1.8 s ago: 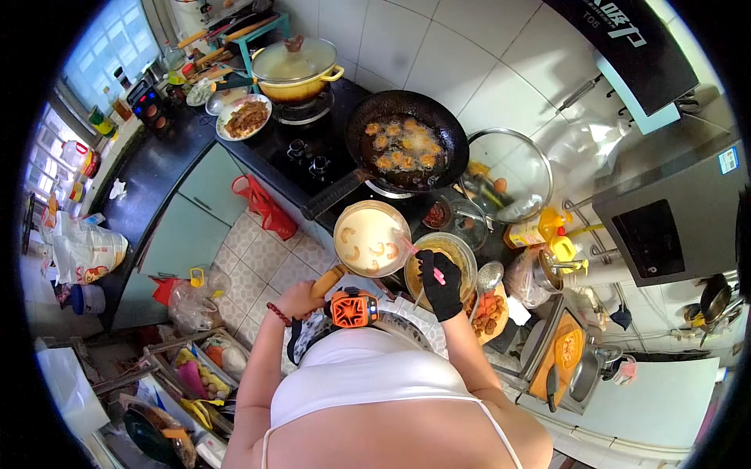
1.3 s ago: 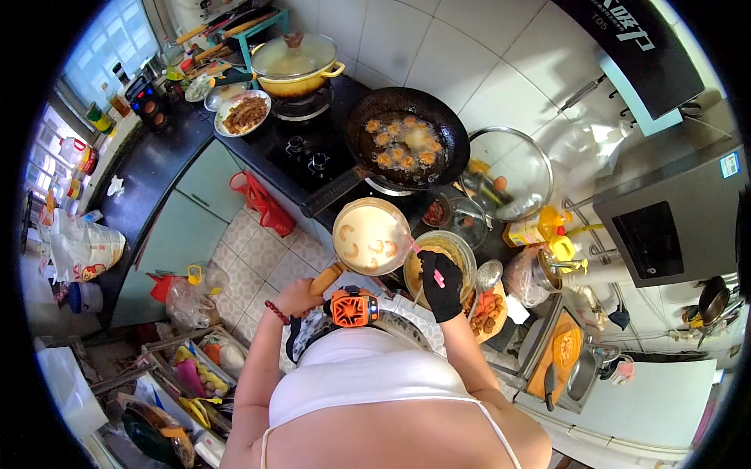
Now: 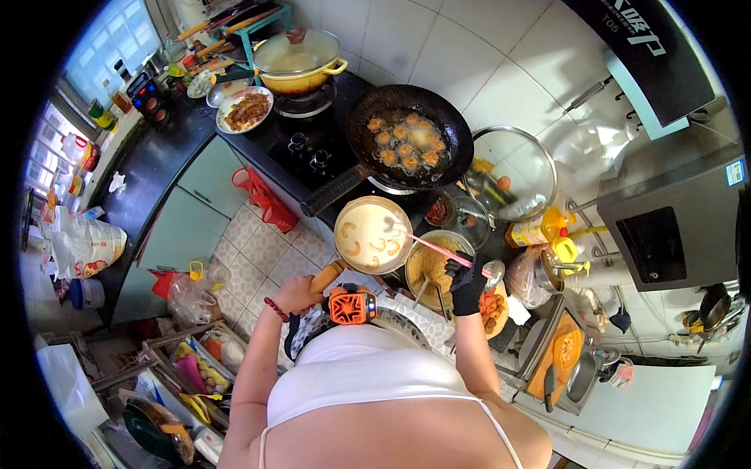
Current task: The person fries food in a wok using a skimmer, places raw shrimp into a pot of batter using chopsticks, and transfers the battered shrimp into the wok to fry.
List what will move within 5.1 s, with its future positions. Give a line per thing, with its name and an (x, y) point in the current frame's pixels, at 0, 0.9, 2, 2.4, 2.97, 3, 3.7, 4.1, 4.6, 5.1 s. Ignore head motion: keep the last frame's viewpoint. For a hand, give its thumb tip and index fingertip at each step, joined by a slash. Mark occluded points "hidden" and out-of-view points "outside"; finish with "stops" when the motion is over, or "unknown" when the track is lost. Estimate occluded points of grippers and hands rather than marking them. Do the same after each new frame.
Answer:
pair of pink chopsticks: (444, 252) (462, 181) (462, 214) (381, 261) (401, 242) (404, 243) (373, 252) (401, 260) (380, 250) (382, 248)
battered shrimp: (391, 225) (423, 166) hidden hidden hidden hidden hidden hidden hidden hidden
battered shrimp: (349, 229) (347, 230) (348, 229) (349, 230) (361, 227) (364, 227) (362, 233) (383, 226) (373, 219) (376, 222)
right hand: (483, 253)/(467, 253) (472, 177)/(467, 177) (490, 215)/(480, 215) (384, 270)/(381, 262) (413, 245)/(409, 237) (415, 247)/(412, 239) (373, 254)/(368, 249) (396, 268)/(394, 253) (377, 270)/(376, 256) (376, 256)/(377, 245)

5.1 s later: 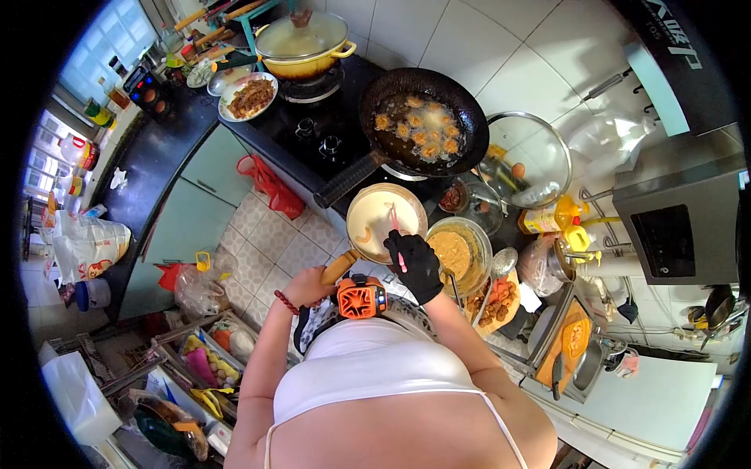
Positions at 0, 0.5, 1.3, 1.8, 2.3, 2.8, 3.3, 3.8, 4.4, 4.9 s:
pair of pink chopsticks: (398, 238) (434, 236) (416, 259) (414, 261) (420, 259) (418, 256) (420, 257) (431, 247) (443, 111) (409, 106)
battered shrimp: (391, 211) (394, 210) (365, 249) (364, 248) (376, 250) (368, 248) (368, 249) (371, 237) (394, 107) hidden
right hand: (392, 247)/(393, 236) (455, 236)/(443, 237) (439, 246)/(425, 253) (439, 248)/(425, 256) (440, 248)/(424, 255) (441, 246)/(425, 254) (447, 243)/(428, 252) (463, 240)/(451, 244) (459, 102)/(455, 112) (421, 101)/(427, 107)

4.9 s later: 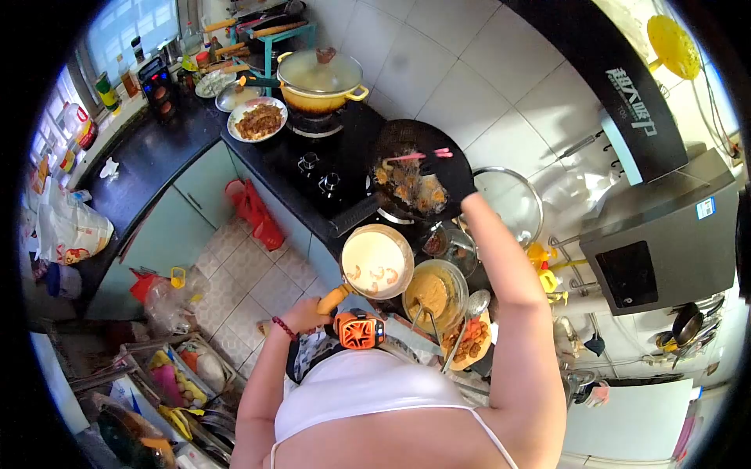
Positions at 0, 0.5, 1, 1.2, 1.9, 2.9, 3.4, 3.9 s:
pair of pink chopsticks: (417, 156) (453, 290) (411, 299) (416, 291) (420, 259) (419, 278) (438, 277) (425, 268)
battered shrimp: hidden (384, 272) (394, 270) (392, 260) stops
right hand: (428, 153)/(431, 158) (470, 288)/(465, 285) (410, 308)/(408, 301) (413, 302)/(411, 294) (436, 251)/(430, 260) (430, 273)/(418, 276) (467, 270)/(445, 276) (443, 263)/(435, 265)

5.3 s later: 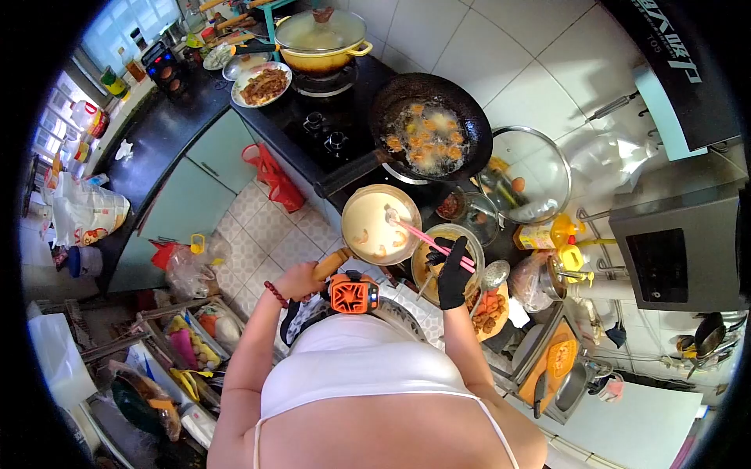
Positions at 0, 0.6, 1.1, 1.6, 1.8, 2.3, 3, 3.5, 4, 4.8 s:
pair of pink chopsticks: (434, 244) (413, 253) (413, 261) (410, 265) (408, 267) (412, 264) (404, 262) (406, 261) (463, 227) (428, 103)
battered shrimp: (391, 215) (365, 231) (373, 235) (374, 237) (369, 244) (374, 236) (363, 238) (367, 234) (415, 188) hidden
right hand: (457, 242)/(438, 242) (432, 250)/(415, 252) (431, 258)/(412, 258) (428, 265)/(409, 263) (428, 264)/(407, 264) (432, 264)/(411, 262) (429, 259)/(405, 259) (425, 260)/(404, 261) (499, 236)/(481, 236) (438, 100)/(439, 106)

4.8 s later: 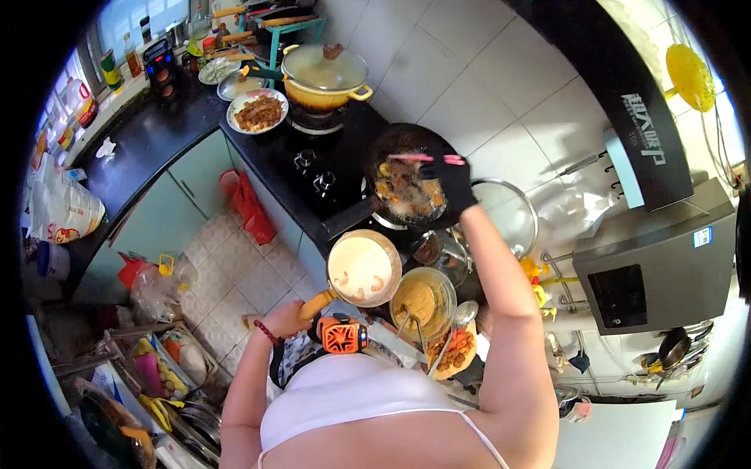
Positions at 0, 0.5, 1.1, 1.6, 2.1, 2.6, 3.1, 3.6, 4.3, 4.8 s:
pair of pink chopsticks: (425, 158) (406, 304) (390, 295) (397, 285) (391, 282) (404, 282) (397, 280) (407, 282) (387, 307) (392, 296)
battered shrimp: hidden (347, 279) (350, 274) (364, 265) (353, 269) (368, 260) (362, 265) (372, 257) (351, 288) (351, 275)
right hand: (435, 156)/(434, 162) (420, 308)/(414, 306) (396, 295)/(391, 289) (406, 287)/(401, 282) (406, 277)/(393, 280) (421, 277)/(405, 281) (409, 279)/(402, 278) (419, 280)/(409, 281) (400, 300)/(391, 300) (407, 294)/(390, 296)

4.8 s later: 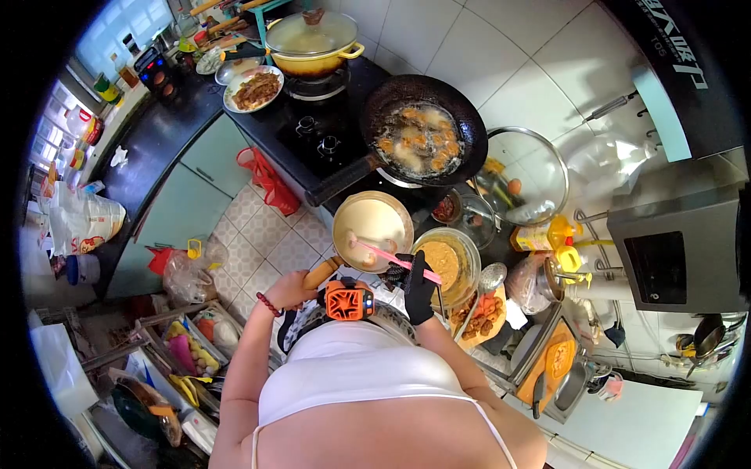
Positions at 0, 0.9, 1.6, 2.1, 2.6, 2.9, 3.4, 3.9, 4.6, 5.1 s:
pair of pink chopsticks: (399, 261) (395, 267) (396, 262) (390, 266) (398, 264) (395, 269) (398, 270) (394, 264) (417, 258) (454, 136)
battered shrimp: (353, 240) (355, 249) (350, 239) (345, 248) (350, 239) (353, 252) (358, 252) (350, 239) (362, 226) (401, 124)
right hand: (415, 258)/(398, 261) (404, 261)/(390, 260) (411, 260)/(395, 260) (411, 261)/(395, 260) (408, 262)/(393, 263) (409, 263)/(392, 263) (408, 263)/(393, 262) (408, 262)/(392, 263) (449, 259)/(437, 257) (473, 131)/(466, 130)

